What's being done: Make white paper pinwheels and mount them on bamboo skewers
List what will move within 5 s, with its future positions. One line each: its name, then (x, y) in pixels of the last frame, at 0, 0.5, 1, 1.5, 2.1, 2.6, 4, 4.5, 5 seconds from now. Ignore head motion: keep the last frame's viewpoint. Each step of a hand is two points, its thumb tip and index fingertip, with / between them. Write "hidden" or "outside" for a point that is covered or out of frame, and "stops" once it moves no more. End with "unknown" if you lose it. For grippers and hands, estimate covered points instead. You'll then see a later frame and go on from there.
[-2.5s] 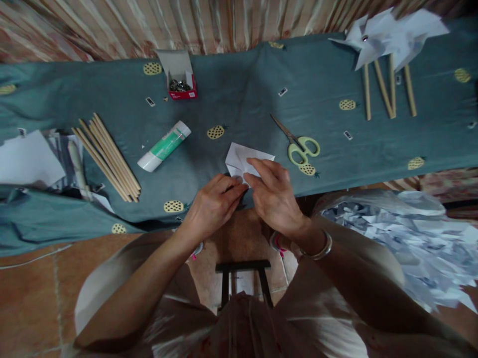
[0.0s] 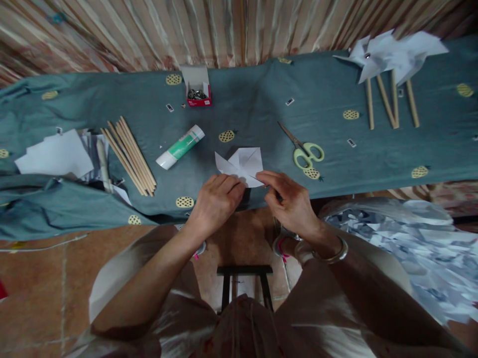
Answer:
left hand: (243, 191)/(243, 189) (244, 199)/(244, 198) (244, 201)/(250, 194) (244, 201)/(249, 194) (246, 200)/(250, 196) (246, 200)/(249, 195) (242, 195)/(242, 193) (245, 202)/(250, 195) (245, 202)/(249, 198)
right hand: (271, 190)/(253, 179) (256, 190)/(251, 189) (254, 184)/(251, 189) (253, 185)/(251, 185) (252, 184)/(246, 183) (256, 190)/(240, 183) (264, 186)/(256, 183) (253, 185)/(249, 187) (254, 187)/(252, 182)

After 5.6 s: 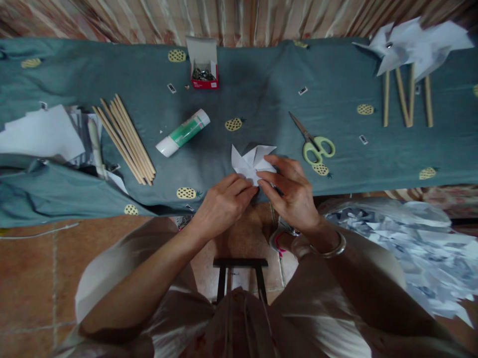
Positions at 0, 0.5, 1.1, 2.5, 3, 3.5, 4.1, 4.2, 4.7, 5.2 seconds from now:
white paper pinwheel: (252, 166) (253, 166) (252, 167) (253, 165) (246, 162) (223, 159) (222, 158) (223, 158) (219, 159) (213, 156)
left hand: (253, 195)/(255, 193) (254, 194)/(256, 192) (254, 193)/(257, 191) (247, 192)/(254, 188) (233, 169)/(217, 141) (228, 166)/(226, 167) (226, 166)/(225, 164) (225, 165)/(226, 163) (225, 168)/(221, 162) (217, 158)/(216, 159)
right hand: (263, 182)/(255, 176) (263, 182)/(254, 178) (262, 183)/(253, 177) (265, 169)/(268, 145) (264, 163)/(269, 134) (243, 167)/(249, 132) (228, 162)/(236, 140) (228, 161)/(237, 141) (224, 163)/(233, 142) (221, 160)/(228, 140)

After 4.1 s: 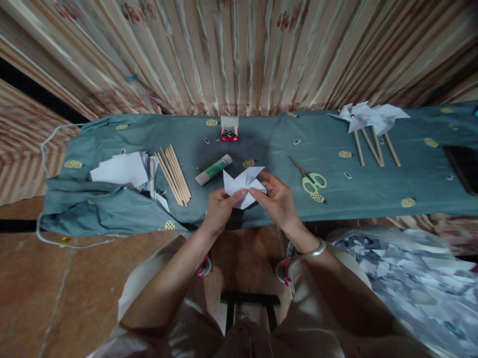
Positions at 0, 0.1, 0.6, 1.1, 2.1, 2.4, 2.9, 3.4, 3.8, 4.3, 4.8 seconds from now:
white paper pinwheel: (245, 186) (246, 186) (243, 186) (239, 185) (225, 180) (214, 172) (212, 170) (214, 171) (214, 172) (218, 173) (220, 171)
left hand: (250, 191)/(247, 190) (250, 190)/(248, 189) (249, 192)/(244, 189) (244, 186)/(240, 186) (227, 185)/(224, 182) (214, 177)/(211, 176) (213, 173)/(211, 171) (215, 175)/(213, 172) (215, 175)/(214, 172) (220, 176)/(218, 173) (221, 175)/(220, 172)
right hand: (250, 189)/(254, 174) (250, 188)/(254, 174) (247, 189)/(251, 175) (246, 187)/(248, 174) (250, 166)/(250, 160) (231, 130)/(228, 133) unknown

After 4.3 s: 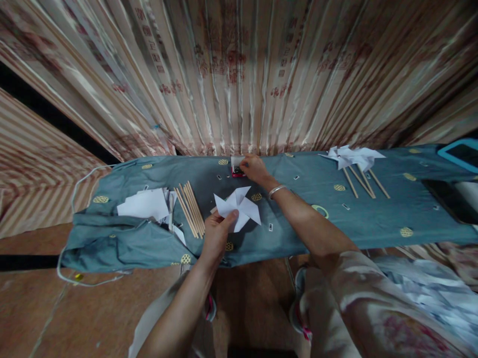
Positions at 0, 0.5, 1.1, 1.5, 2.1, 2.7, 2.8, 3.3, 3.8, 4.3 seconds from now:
white paper pinwheel: (238, 208) (239, 206) (245, 210) (257, 212) (262, 209) (260, 207) (260, 207) (260, 207) (261, 208) (266, 212)
metal thumbtack: hidden hidden (270, 189) (280, 207) (285, 212) (283, 219) (282, 218) (285, 217) stops
left hand: (241, 211)/(236, 207) (242, 210)/(238, 206) (249, 213)/(243, 209) (261, 215)/(256, 213) (265, 211)/(262, 210) (262, 211)/(258, 209) (263, 211)/(258, 209) (263, 211)/(258, 209) (264, 212)/(260, 210) (268, 215)/(265, 214)
right hand: (244, 166)/(240, 168) (240, 168)/(236, 170) (269, 188)/(269, 192) (283, 212)/(277, 211) (291, 216)/(282, 214) (285, 220)/(281, 221) (285, 219)/(281, 222) (287, 217)/(283, 221) (291, 217)/(288, 217) (290, 219)/(287, 222)

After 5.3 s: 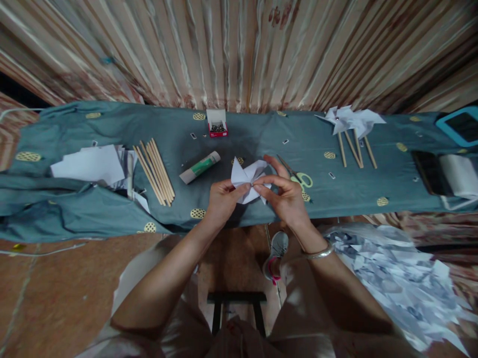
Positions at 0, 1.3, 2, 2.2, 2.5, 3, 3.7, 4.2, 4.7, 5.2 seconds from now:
left hand: (252, 186)/(250, 186) (255, 186)/(251, 184) (258, 187)/(251, 183) (257, 186)/(251, 184) (257, 185)/(251, 184) (255, 185)/(248, 180) (254, 184)/(247, 179) (254, 184)/(246, 178) (252, 181)/(246, 178) (229, 168)/(227, 165)
right hand: (256, 186)/(254, 186) (256, 184)/(254, 186) (253, 185)/(266, 162) (253, 185)/(266, 160) (253, 183)/(268, 159) (252, 182)/(268, 159) (251, 182)/(260, 163) (251, 180)/(260, 167) (249, 181)/(258, 166) (252, 175)/(259, 163)

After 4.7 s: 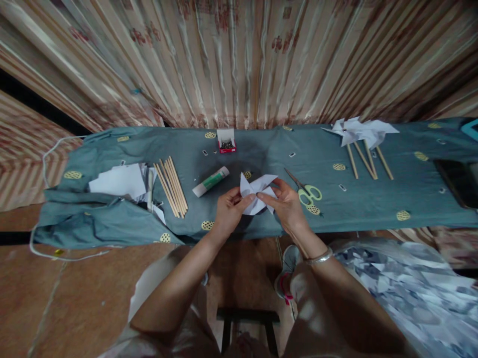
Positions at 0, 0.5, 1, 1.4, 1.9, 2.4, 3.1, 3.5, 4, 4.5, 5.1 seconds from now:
white paper pinwheel: (257, 194) (258, 189) (258, 189) (256, 189) (260, 189) (262, 194) (267, 229) (255, 239) (253, 223) stops
metal thumbtack: (257, 194) (259, 189) (258, 189) (256, 189) (260, 189) (262, 194) (267, 229) hidden hidden hidden hidden
bamboo skewer: hidden hidden hidden (178, 186) (178, 185) (182, 184) (244, 224) (248, 229) (251, 231) (252, 234) (255, 235)
left hand: (259, 195)/(254, 192) (237, 183)/(236, 180) (202, 172)/(200, 170) (180, 184)/(176, 177) (182, 187)/(177, 183) (183, 187)/(181, 188) (243, 247)/(240, 245) (243, 248)/(243, 262) (242, 244)/(246, 254) (242, 244)/(244, 257) (241, 244)/(247, 250)
right hand: (257, 195)/(265, 180) (260, 189)/(267, 177) (259, 188)/(264, 178) (257, 188)/(262, 178) (262, 189)/(266, 178) (263, 192)/(268, 182) (270, 232)/(271, 225) (263, 240)/(257, 233) (265, 226)/(255, 214) (264, 224)/(257, 208) (266, 228)/(255, 210)

